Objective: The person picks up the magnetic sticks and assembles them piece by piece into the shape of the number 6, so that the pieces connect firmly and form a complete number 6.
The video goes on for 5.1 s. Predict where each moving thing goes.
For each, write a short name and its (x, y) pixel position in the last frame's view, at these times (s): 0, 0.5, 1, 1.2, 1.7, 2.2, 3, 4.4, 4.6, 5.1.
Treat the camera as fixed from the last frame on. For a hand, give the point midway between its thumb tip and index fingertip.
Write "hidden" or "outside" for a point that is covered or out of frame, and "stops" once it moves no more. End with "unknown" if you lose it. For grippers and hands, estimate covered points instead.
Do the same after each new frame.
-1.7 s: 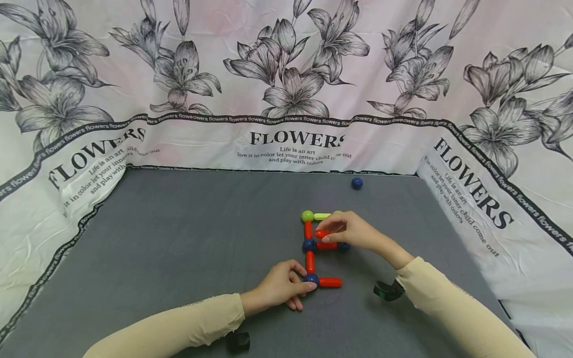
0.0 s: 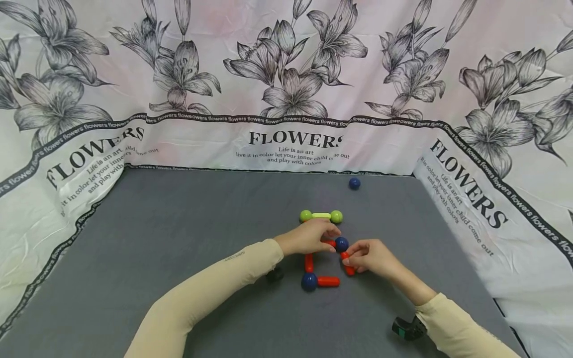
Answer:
left hand: (341, 243) (340, 243) (340, 243) (341, 244) (340, 244) (340, 244) (330, 268) (325, 280) stops
right hand: (348, 258) (347, 259) (345, 259) (346, 259) (345, 260) (345, 260) (346, 260) (364, 206) (364, 198) (362, 183)

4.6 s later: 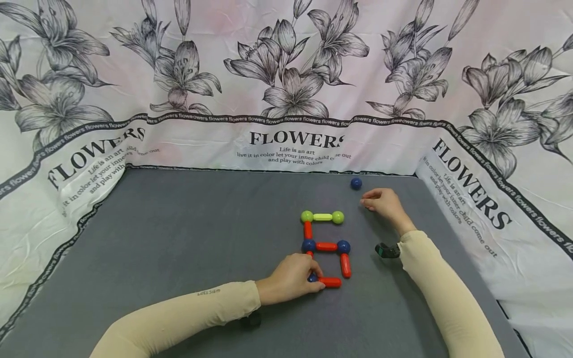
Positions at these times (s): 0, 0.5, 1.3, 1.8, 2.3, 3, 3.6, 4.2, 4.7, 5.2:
blue magnetic ball: (355, 184) (354, 183) (356, 182) (357, 182) (359, 188) (356, 216) (355, 246) (352, 273) (350, 278) (350, 282)
right hand: (365, 199) (364, 183) (359, 180) (361, 180) (362, 186) (359, 214) (359, 245) (355, 271) (355, 277) (356, 281)

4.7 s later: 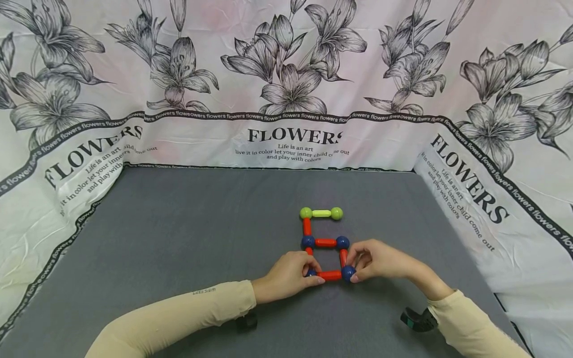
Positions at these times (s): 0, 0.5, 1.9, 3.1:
left hand: (327, 277) (328, 278) (346, 248) unknown

